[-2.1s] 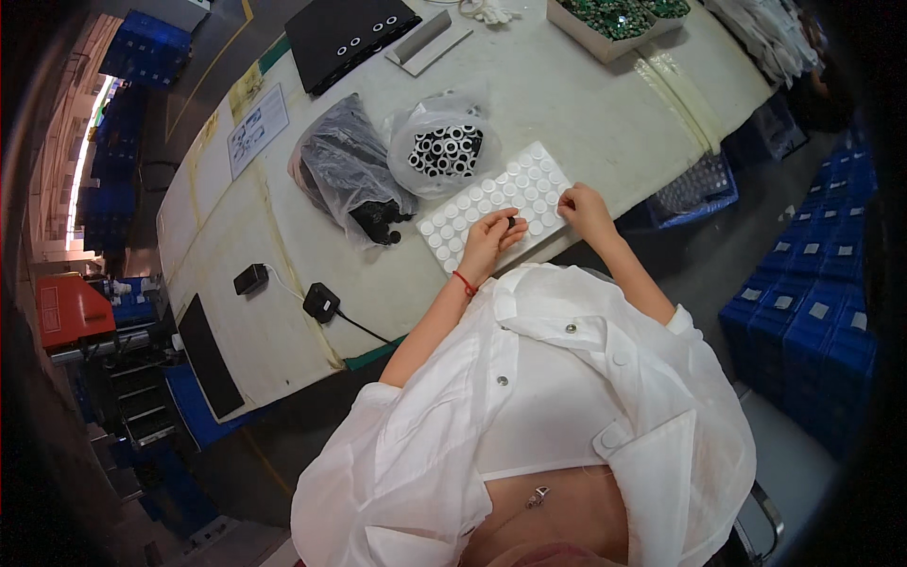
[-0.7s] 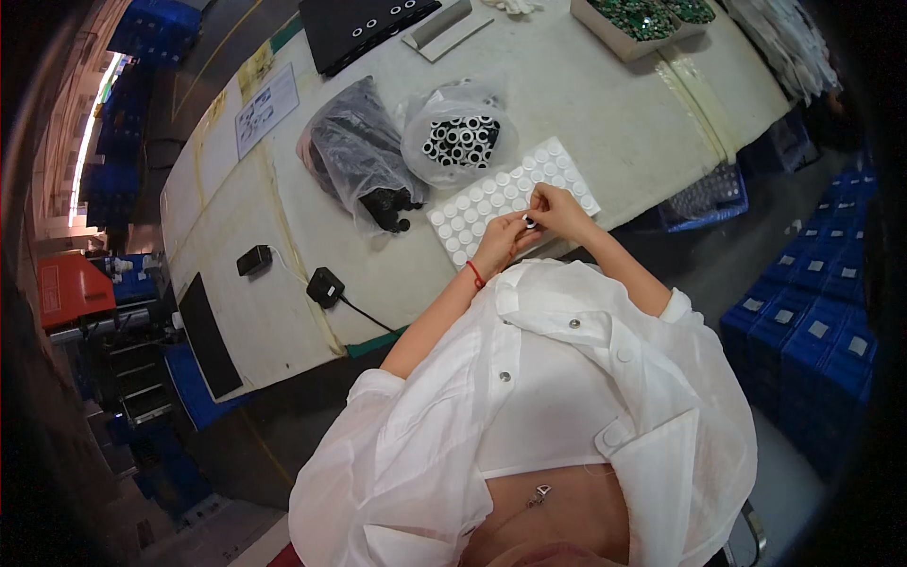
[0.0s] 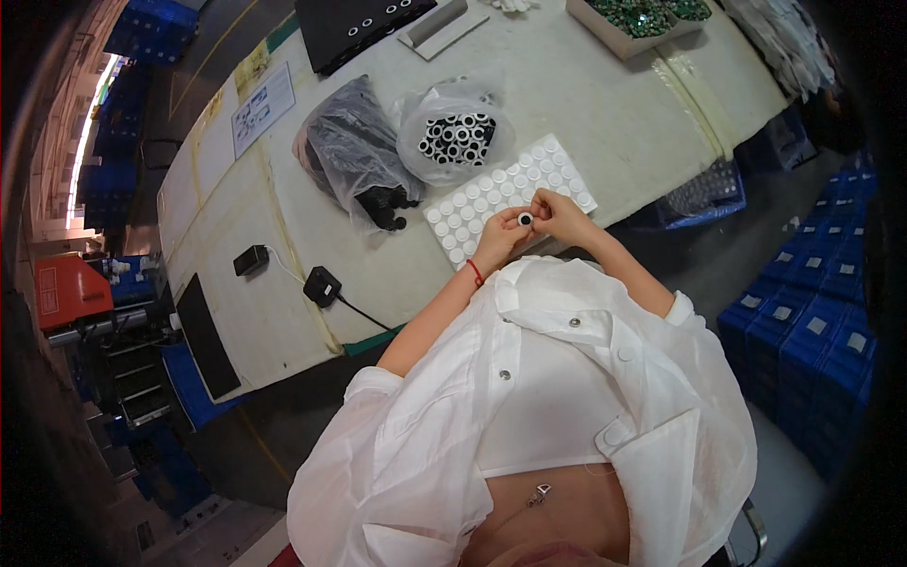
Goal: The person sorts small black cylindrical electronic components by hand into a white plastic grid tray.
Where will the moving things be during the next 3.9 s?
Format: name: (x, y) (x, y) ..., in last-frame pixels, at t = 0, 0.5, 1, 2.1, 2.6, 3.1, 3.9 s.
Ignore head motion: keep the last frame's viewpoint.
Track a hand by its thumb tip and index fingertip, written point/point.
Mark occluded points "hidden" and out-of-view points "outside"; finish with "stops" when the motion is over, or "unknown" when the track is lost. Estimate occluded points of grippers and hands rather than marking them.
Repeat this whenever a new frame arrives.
handful of black round components: hidden hidden (391, 197) (453, 227) (468, 222) (499, 240) (508, 232)
left hand: (530, 224)/(533, 210) (505, 218)/(505, 209) (400, 193)/(381, 190) (448, 198)/(452, 200) (467, 202)/(475, 196) (503, 211)/(513, 218) (509, 219)/(519, 223)
right hand: (534, 222)/(537, 215) (492, 145)/(491, 137) (537, 183)/(533, 182) (505, 206)/(504, 201) (495, 223)/(500, 222) (509, 200)/(511, 211) (544, 204)/(547, 200)

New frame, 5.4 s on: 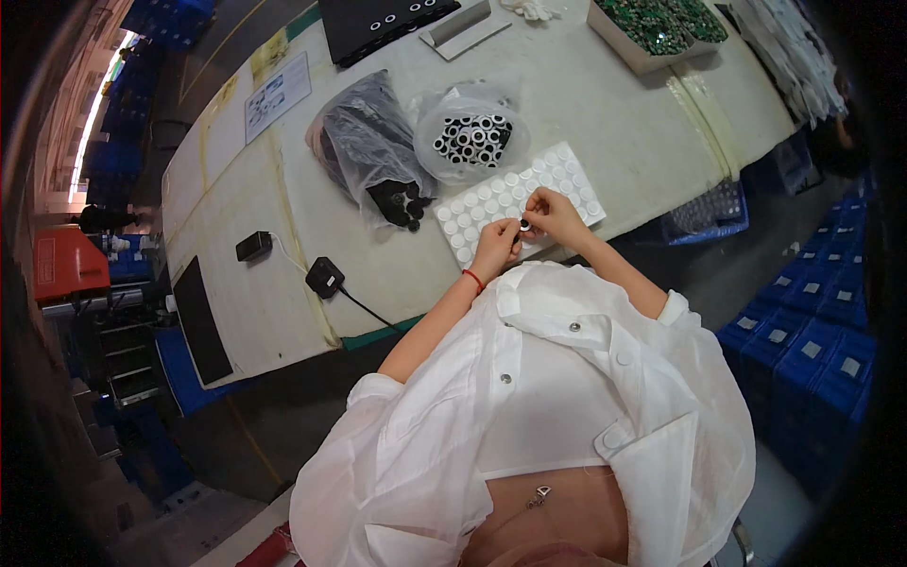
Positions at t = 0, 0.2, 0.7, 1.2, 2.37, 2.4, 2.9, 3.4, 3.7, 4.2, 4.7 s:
left hand: (517, 219)/(529, 234) (520, 225)/(531, 238) (524, 231)/(526, 234) (477, 153)/(483, 155) (540, 454)/(570, 459) (542, 447)/(570, 450) (528, 379)/(525, 384) (527, 368)/(524, 373) (523, 366)/(520, 370) (530, 376)/(543, 364) (508, 341)/(529, 337)
right hand: (527, 214)/(531, 211) (527, 215)/(531, 211) (528, 228)/(534, 224) (565, 223)/(570, 229) (550, 340)/(550, 340) (552, 333)/(552, 333) (564, 303)/(570, 307) (569, 300)/(571, 304) (566, 303)/(572, 306) (567, 300)/(572, 293) (568, 301)/(571, 296)

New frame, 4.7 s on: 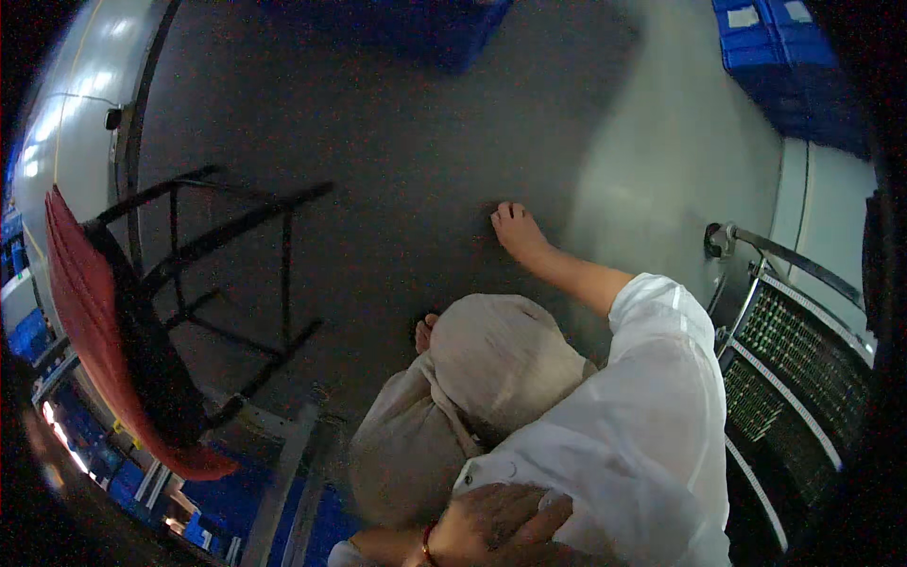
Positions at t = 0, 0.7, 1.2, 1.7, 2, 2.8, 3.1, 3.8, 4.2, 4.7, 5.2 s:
left hand: outside/(473, 549) (610, 560)/(664, 523) unknown
right hand: (504, 227)/(501, 215) (513, 231)/(505, 216) (580, 434)/(578, 429) unknown

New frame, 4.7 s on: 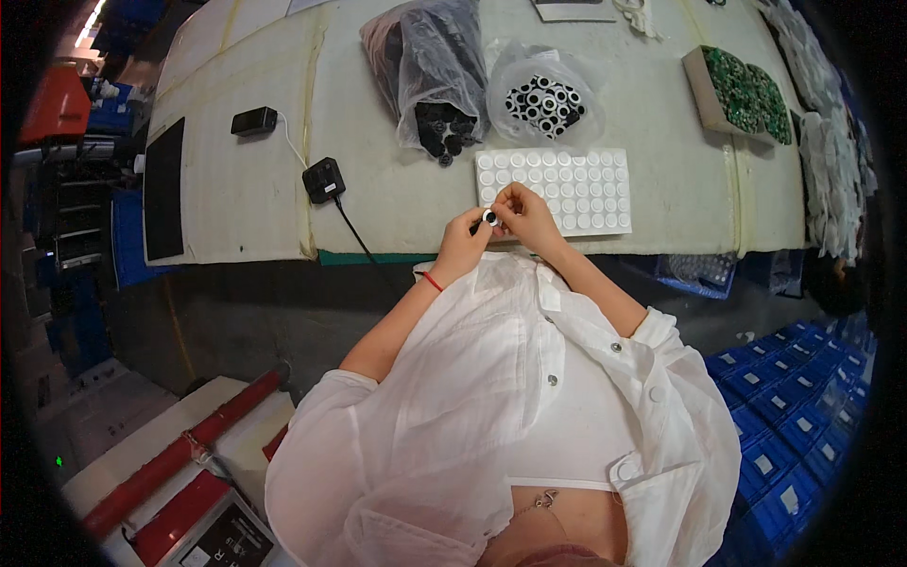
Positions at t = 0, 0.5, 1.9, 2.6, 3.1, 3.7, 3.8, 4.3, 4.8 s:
small black round component: hidden hidden (471, 212) (497, 217) (500, 218) (493, 220) (493, 218) hidden hidden
left hand: (488, 223)/(498, 221) (495, 220)/(499, 219) (468, 208)/(475, 203) (491, 218)/(501, 219) (493, 219)/(505, 220) (491, 228)/(500, 219) (494, 228)/(502, 216) (508, 223)/(508, 217) (484, 203)/(494, 207)
right hand: (494, 208)/(500, 206) (498, 219)/(503, 212) (486, 221)/(486, 217) (502, 209)/(504, 210) (503, 211)/(510, 199) (504, 218)/(508, 207) (505, 223)/(509, 211) (513, 186)/(516, 194) (532, 205)/(530, 207)

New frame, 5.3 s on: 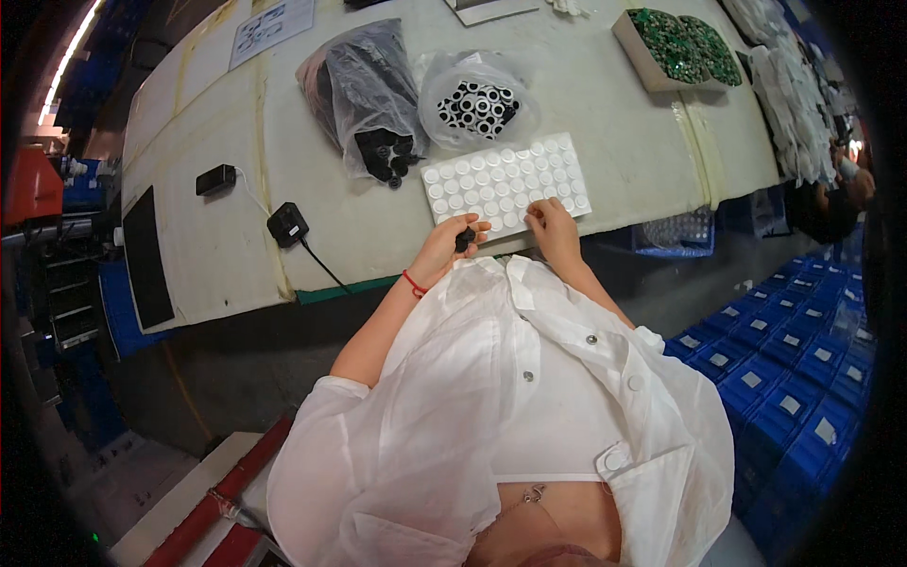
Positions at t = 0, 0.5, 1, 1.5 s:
right hand: (531, 219)/(533, 212) (513, 214)/(511, 211) (513, 227)/(512, 224) (494, 208)/(495, 208)

